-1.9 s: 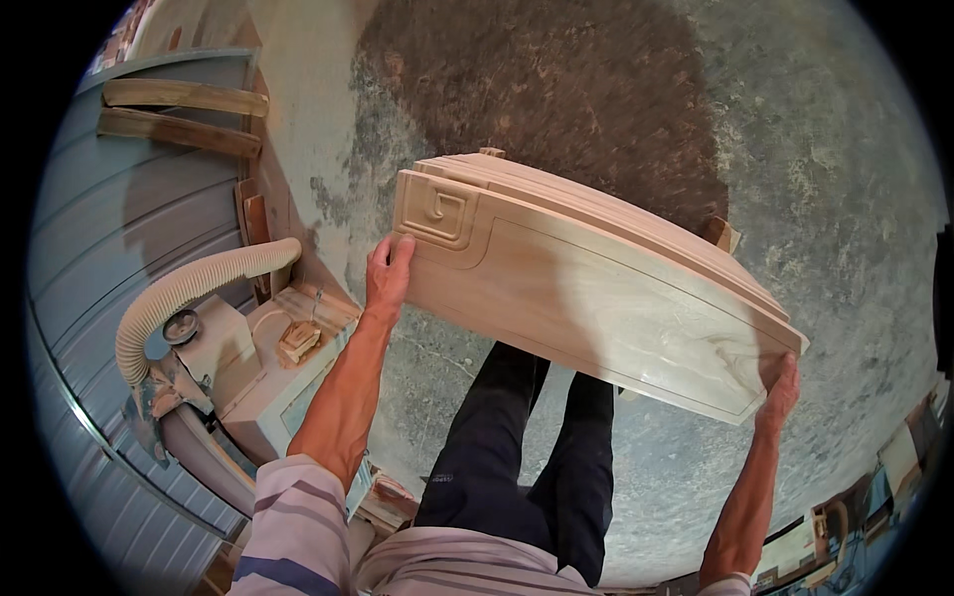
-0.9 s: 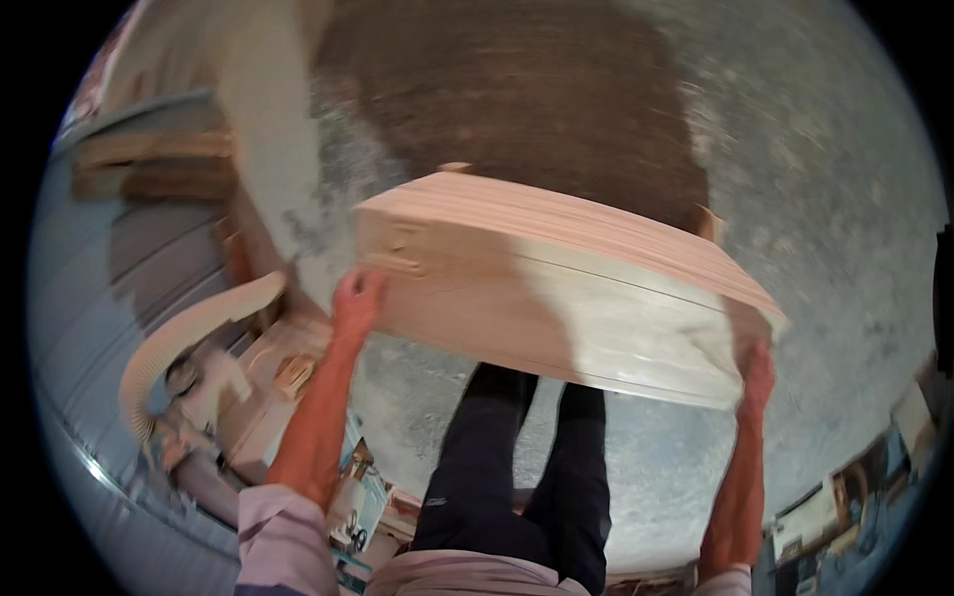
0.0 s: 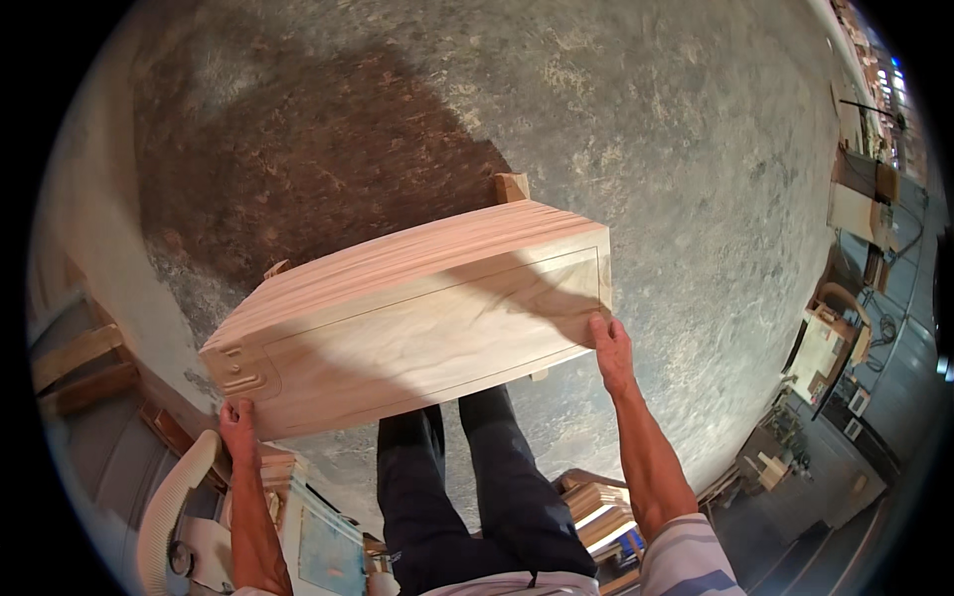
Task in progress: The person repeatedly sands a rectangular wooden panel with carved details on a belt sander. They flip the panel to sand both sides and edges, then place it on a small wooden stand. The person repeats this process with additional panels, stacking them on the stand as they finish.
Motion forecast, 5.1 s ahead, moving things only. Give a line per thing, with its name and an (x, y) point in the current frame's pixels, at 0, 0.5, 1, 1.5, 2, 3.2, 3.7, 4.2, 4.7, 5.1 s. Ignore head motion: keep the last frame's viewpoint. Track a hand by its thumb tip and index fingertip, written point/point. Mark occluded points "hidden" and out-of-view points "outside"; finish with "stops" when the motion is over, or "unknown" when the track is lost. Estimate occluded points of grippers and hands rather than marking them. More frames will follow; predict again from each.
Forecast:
pale carved wooden panel: (417, 340) (426, 330) (418, 337) (382, 342) (351, 351) (324, 372) (324, 378) (323, 509) stops
left hand: (246, 401)/(235, 395) (392, 316)/(372, 269) (410, 312)/(390, 293) (370, 430)/(378, 429) (349, 397)/(367, 395) (357, 386)/(378, 393) (373, 378)/(388, 387) (446, 539)/(452, 530) (489, 574)/(492, 556) (526, 565)/(526, 549)
right hand: (595, 318)/(596, 320) (525, 354)/(504, 356) (530, 353)/(507, 352) (470, 343)/(478, 326) (324, 323)/(330, 282) (408, 381)/(359, 339) (416, 370)/(362, 328) (333, 369)/(378, 360) (401, 342)/(433, 336) (336, 504)/(352, 485)

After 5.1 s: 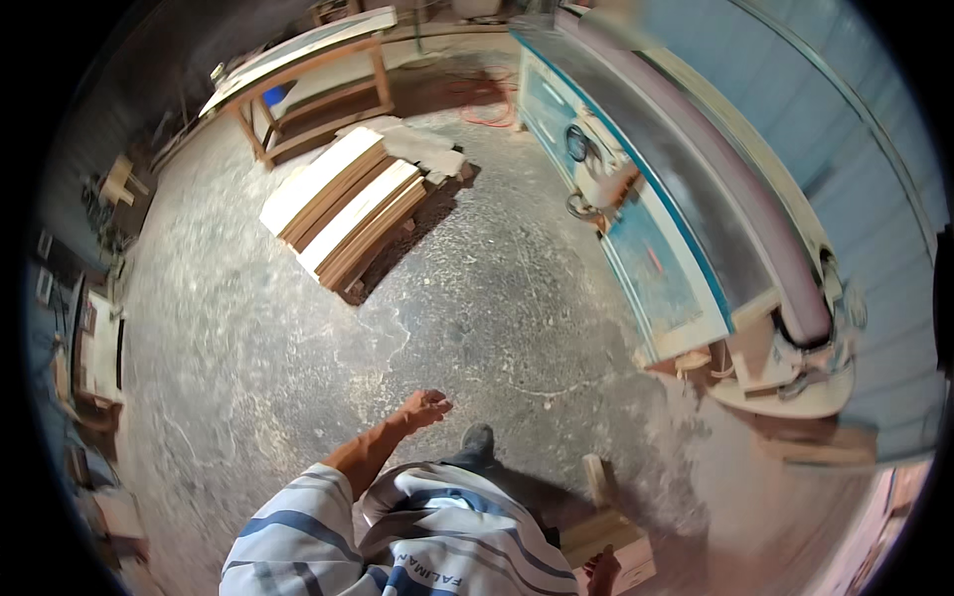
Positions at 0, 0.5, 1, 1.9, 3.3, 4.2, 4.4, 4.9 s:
carved wooden panel with streaked grain: (317, 176) (317, 176) (317, 176) (317, 176) (326, 193) (328, 197) (315, 195) (294, 173)
left hand: (452, 405)/(447, 403) (394, 385)/(397, 391) (356, 289)/(360, 299) (328, 210)/(332, 216) (373, 224)/(379, 234) (306, 205)/(315, 214) (306, 199)/(311, 208) (268, 194)/(278, 196)
right hand: (610, 546)/(595, 557) (611, 436)/(609, 452) (554, 282)/(554, 293) (481, 167)/(485, 177) (391, 148)/(402, 152) (388, 161)/(394, 167) (397, 152)/(403, 158) (393, 84)/(402, 97)

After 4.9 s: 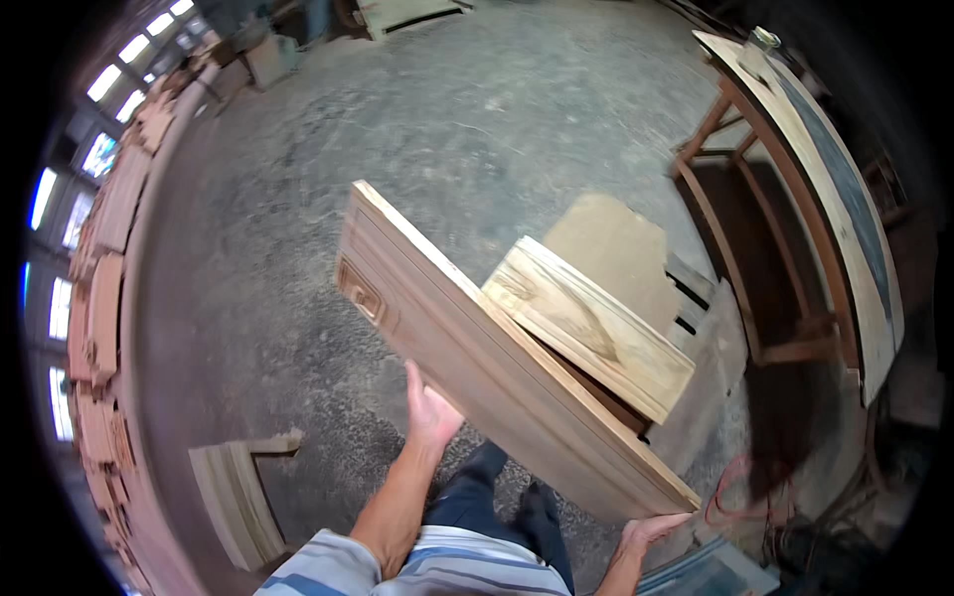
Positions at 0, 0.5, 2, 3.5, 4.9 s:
carved wooden panel with streaked grain: (499, 380) (440, 448) (332, 549) outside outside
left hand: (416, 370)/(456, 354) (340, 475)/(383, 423) (259, 585)/(262, 556) outside outside
right hand: (694, 512)/(688, 499) (697, 476)/(683, 454) (494, 512)/(445, 496) (307, 437)/(322, 447) outside

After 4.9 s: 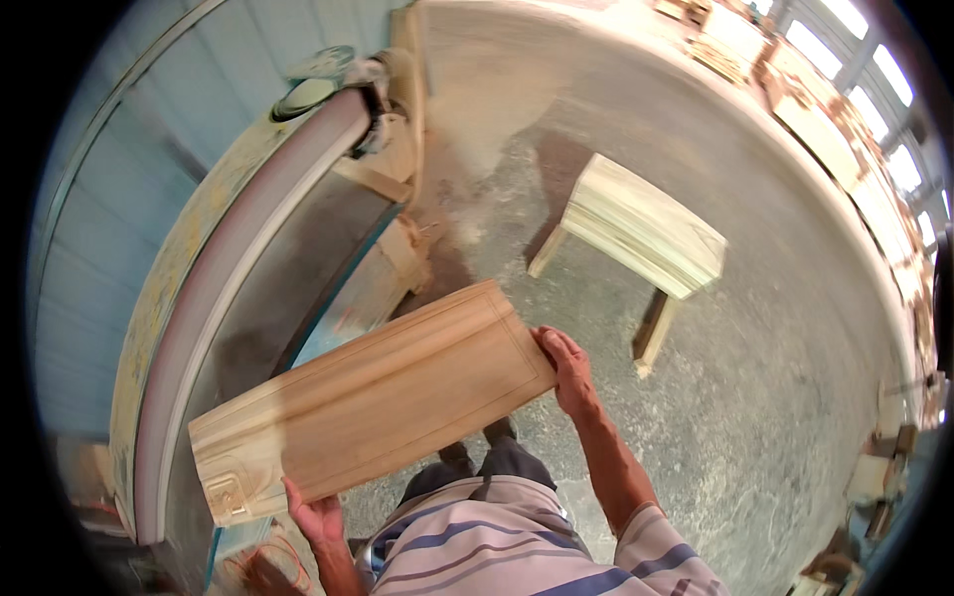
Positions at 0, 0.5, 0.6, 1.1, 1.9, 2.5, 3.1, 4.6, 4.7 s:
carved wooden panel with streaked grain: (380, 399) (321, 387) (306, 385) (279, 374) (278, 363) (265, 341) (257, 374) (269, 341) (274, 337)
left hand: (283, 478)/(295, 458) (269, 470)/(272, 446) (261, 463)/(265, 441) (261, 445)/(276, 428) (254, 488)/(252, 507) (234, 466)/(233, 484) (225, 508)/(230, 510) (228, 479)/(229, 489) (229, 482)/(229, 492)
right hand: (554, 335)/(541, 332) (493, 277)/(483, 276) (449, 268)/(446, 269) (396, 243)/(398, 243) (373, 230)/(377, 231) (354, 209)/(359, 215) (306, 283)/(315, 278) (334, 242)/(342, 248) (340, 238)/(347, 245)

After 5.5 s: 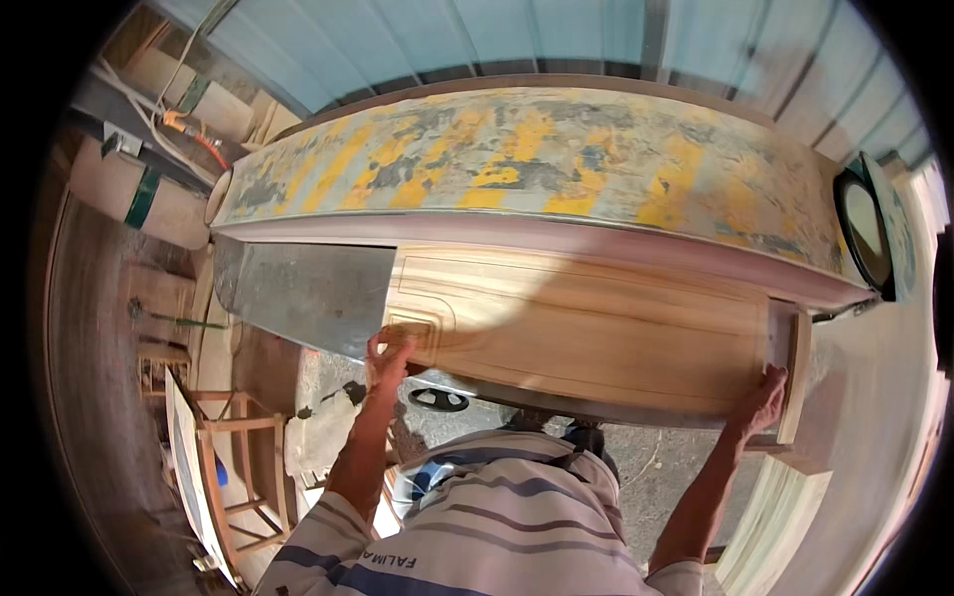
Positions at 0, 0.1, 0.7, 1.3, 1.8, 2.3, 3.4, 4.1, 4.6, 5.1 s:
carved wooden panel with streaked grain: (589, 331) (589, 328) (572, 326) (581, 331) (586, 323) (536, 326) (533, 360) (531, 359) (575, 394) (547, 388)
left hand: (410, 342)/(383, 335) (416, 343)/(387, 336) (396, 340)/(371, 337) (395, 343)/(373, 337) (416, 343)/(389, 339) (378, 334)/(357, 330) (312, 322)/(331, 313) (301, 324)/(321, 307) (281, 318)/(295, 306) (276, 322)/(298, 305)
right hand: (782, 374)/(770, 366) (787, 372)/(775, 365) (775, 371)/(758, 366) (774, 371)/(758, 371) (789, 373)/(774, 367) (748, 367)/(736, 361) (764, 414)/(759, 394) (771, 384)/(780, 374) (807, 424)/(801, 397) (806, 415)/(797, 391)

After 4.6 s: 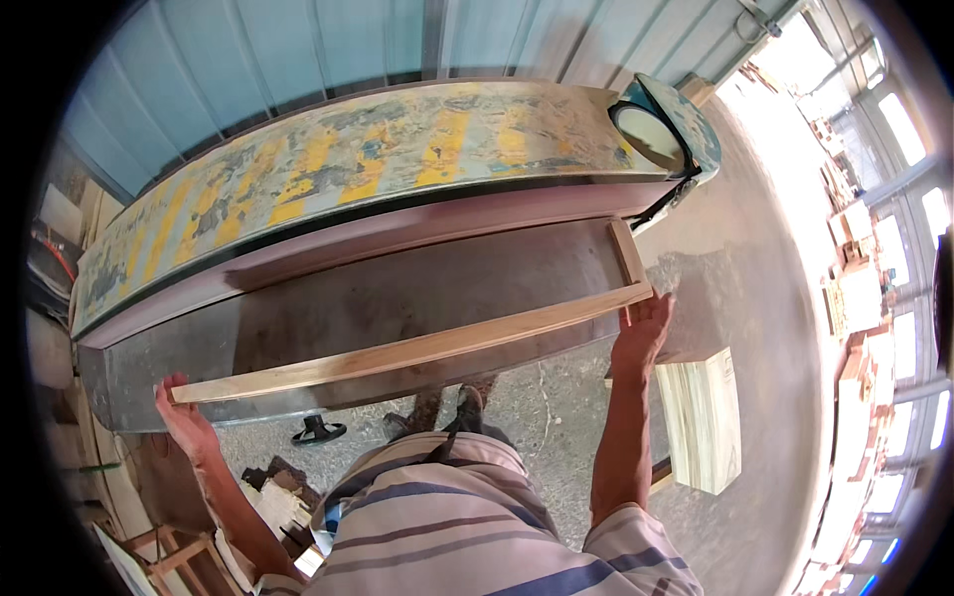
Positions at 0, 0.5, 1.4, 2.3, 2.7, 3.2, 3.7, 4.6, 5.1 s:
carved wooden panel with streaked grain: (425, 350) (397, 352) (380, 328) (405, 336) (412, 327) (417, 314) (377, 317) (389, 311) (441, 305)
left hand: (156, 393)/(164, 379) (153, 400)/(166, 376) (214, 385)/(205, 365) (247, 384)/(229, 380) (256, 412)/(242, 408) (245, 388)/(230, 386) (212, 392)/(202, 388) (215, 393)/(202, 391) (279, 384)/(257, 384)
right hand: (662, 296)/(646, 282) (653, 287)/(636, 275) (593, 311)/(590, 295) (590, 312)/(593, 311) (595, 301)/(595, 297) (588, 285)/(583, 284) (532, 293)/(535, 293) (545, 293)/(548, 293) (638, 282)/(623, 285)

